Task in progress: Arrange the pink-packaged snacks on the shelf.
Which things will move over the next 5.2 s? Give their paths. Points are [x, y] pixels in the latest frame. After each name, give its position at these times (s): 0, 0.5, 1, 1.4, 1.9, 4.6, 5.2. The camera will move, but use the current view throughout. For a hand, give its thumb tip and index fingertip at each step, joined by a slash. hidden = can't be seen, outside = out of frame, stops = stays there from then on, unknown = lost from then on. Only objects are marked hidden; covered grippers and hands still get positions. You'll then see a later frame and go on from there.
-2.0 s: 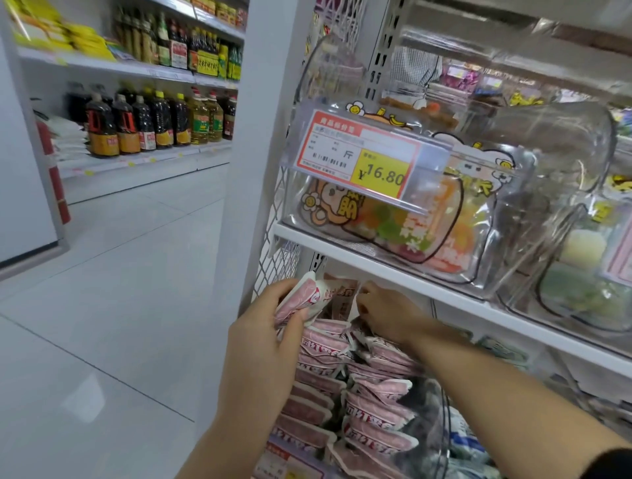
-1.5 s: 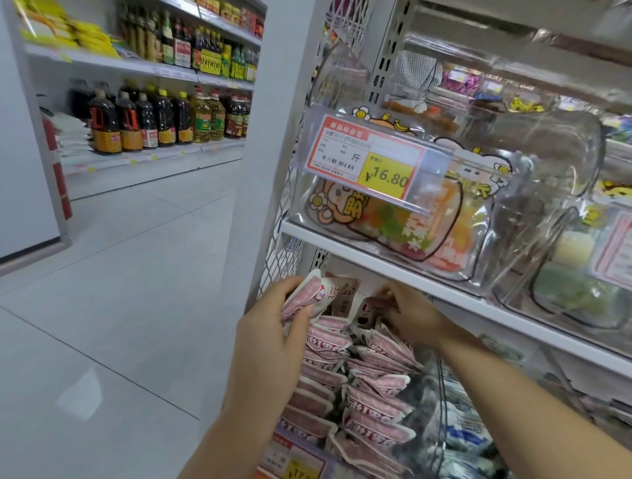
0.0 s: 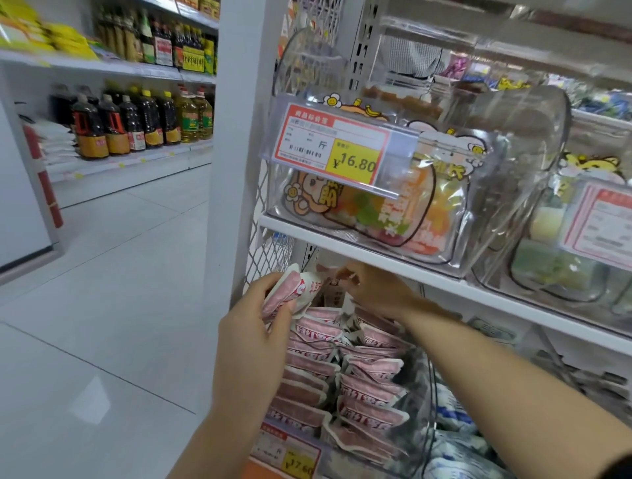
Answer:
pink and white snack packet: [291, 291] [293, 288] [296, 296] [309, 338] [379, 439] [287, 297] [288, 295]
pink and white snack packet: [334, 291] [327, 290] [363, 293] [417, 377] [421, 445] [296, 336] [298, 338]
left hand: [291, 301]/[291, 268] [290, 298]/[293, 264] [294, 308]/[297, 269] [297, 326]/[283, 303] [403, 394]/[407, 366] [299, 312]/[278, 264] [299, 313]/[278, 262]
right hand: [340, 278]/[332, 277] [338, 305]/[348, 305] [394, 293]/[379, 296] [473, 370]/[452, 367] [413, 351]/[394, 350] [372, 289]/[366, 283] [358, 312]/[380, 319]

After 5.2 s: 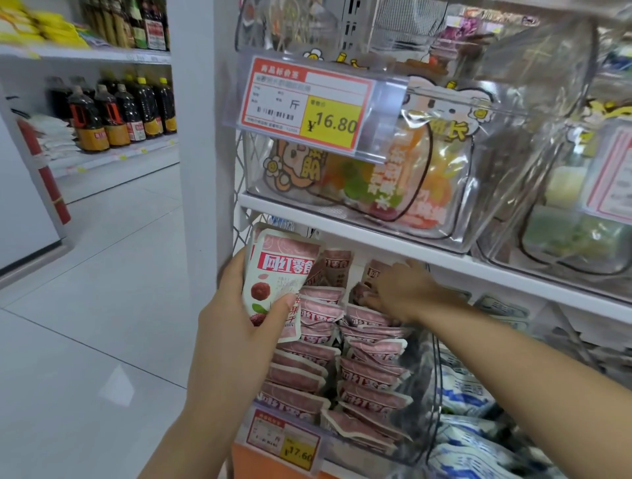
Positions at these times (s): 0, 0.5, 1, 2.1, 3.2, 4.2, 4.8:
pink and white snack packet: [279, 279] [280, 279] [279, 278] [295, 300] [329, 455] [324, 329] [267, 302]
pink and white snack packet: [291, 324] [292, 323] [290, 322] [312, 352] [283, 420] [306, 360] [274, 295]
pink and white snack packet: [335, 269] [335, 269] [325, 270] [394, 362] [339, 444] [373, 415] [297, 351]
left hand: [292, 298]/[267, 245] [290, 297]/[267, 245] [291, 296]/[268, 246] [306, 312]/[288, 274] [289, 336]/[311, 331] [330, 373]/[340, 307] [314, 341]/[288, 273]
right hand: [361, 294]/[384, 301] [346, 290]/[365, 302] [310, 297]/[321, 294] [404, 318]/[395, 316] [358, 375]/[339, 304] [387, 334]/[375, 304] [342, 264]/[342, 257]

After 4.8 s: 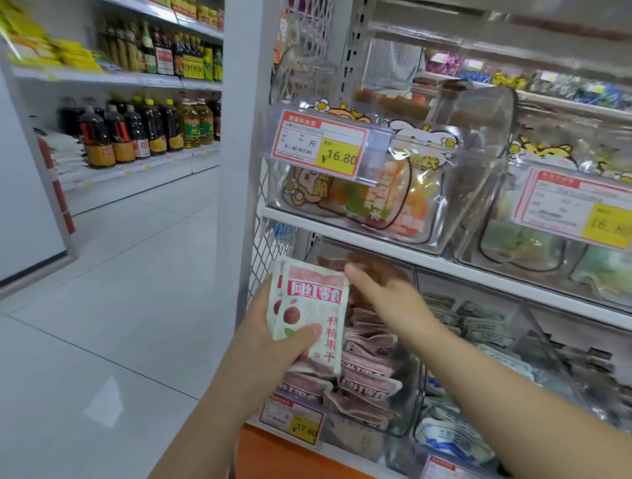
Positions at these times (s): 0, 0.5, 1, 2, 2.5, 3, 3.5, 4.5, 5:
pink and white snack packet: [279, 296] [277, 253] [279, 260] [277, 263] [271, 263] [338, 367] [333, 324] [314, 289] [318, 274]
pink and white snack packet: [287, 289] [266, 246] [266, 249] [268, 249] [266, 248] hidden hidden hidden hidden
pink and white snack packet: [314, 316] [289, 274] [292, 280] [290, 284] [286, 284] [354, 380] [341, 351] [314, 296] [317, 284]
pink and white snack packet: hidden hidden [345, 263] [337, 276] [329, 283] [324, 293] [324, 293] hidden hidden
left hand: [319, 329]/[297, 273] [303, 294]/[272, 233] [301, 300]/[275, 241] [304, 302]/[273, 243] [302, 307]/[269, 242] [358, 407]/[357, 320] [340, 358]/[335, 295] [287, 305]/[296, 276] [287, 305]/[293, 275]
right hand: [342, 265]/[342, 261] [322, 281]/[315, 279] [359, 254]/[360, 258] [346, 265]/[341, 271] [340, 269]/[328, 264] [364, 385]/[342, 328] [345, 365]/[350, 312] [327, 304]/[328, 274] [321, 282]/[335, 251]

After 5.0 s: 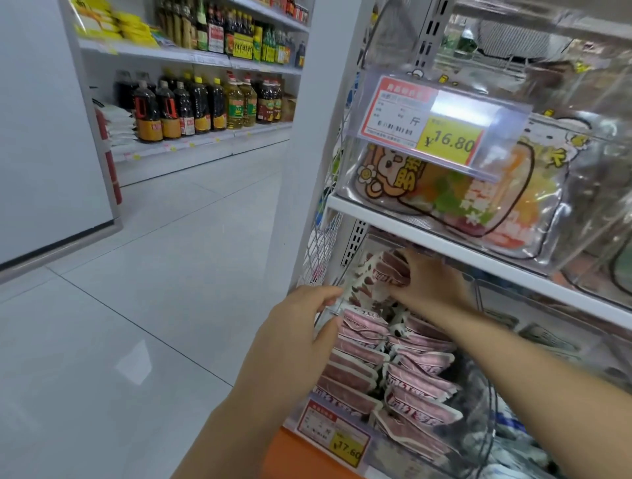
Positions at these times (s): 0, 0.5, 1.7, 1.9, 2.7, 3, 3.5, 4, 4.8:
pink and white snack packet: [375, 277] [381, 294] [366, 296] [368, 292] [369, 293] [369, 293] hidden hidden hidden
pink and white snack packet: [373, 288] [383, 304] [366, 302] [368, 299] [368, 299] [371, 309] hidden hidden hidden
left hand: [341, 309]/[350, 275] [339, 308]/[349, 275] [338, 307]/[347, 274] [341, 308]/[350, 275] [342, 312]/[352, 280] [350, 312]/[366, 286] [381, 324]/[400, 288] [387, 316]/[377, 289] [392, 330]/[379, 289]
right hand: [371, 284]/[389, 251] [391, 316]/[385, 275] [374, 297]/[368, 292] [370, 287]/[369, 278] [364, 332]/[385, 335] [376, 302]/[373, 305] [389, 283]/[384, 278] [395, 284]/[386, 284] [371, 284]/[366, 286]

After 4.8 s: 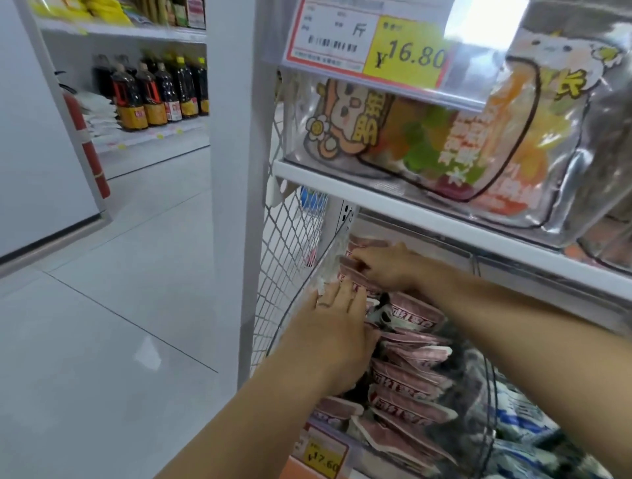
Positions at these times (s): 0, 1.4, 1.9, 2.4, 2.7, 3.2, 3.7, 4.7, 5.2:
left hand: [377, 319]/[364, 273] [377, 310]/[363, 267] [385, 357]/[385, 304] [420, 468]/[403, 435] [418, 441]/[400, 432] [443, 431]/[432, 407] [420, 322]/[420, 325] [428, 313]/[427, 296] [427, 305]/[430, 299]
right hand: [358, 268]/[353, 270] [375, 272]/[369, 258] [425, 406]/[414, 353] [478, 429]/[447, 388] [476, 436]/[446, 386] [480, 438]/[452, 388] [502, 381]/[477, 346] [500, 366]/[476, 337] [499, 374]/[479, 346]

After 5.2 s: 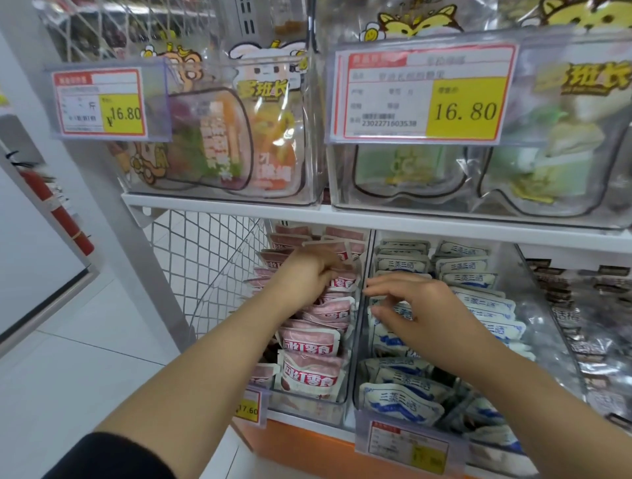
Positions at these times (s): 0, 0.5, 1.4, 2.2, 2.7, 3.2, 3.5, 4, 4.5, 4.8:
left hand: [335, 270]/[340, 264] [324, 248]/[317, 236] [338, 229]/[325, 243] [342, 242]/[344, 245] [338, 269]/[334, 240] [353, 260]/[348, 229] [347, 276]/[347, 256] [353, 275]/[350, 259] [357, 270]/[357, 236] [355, 267]/[349, 238]

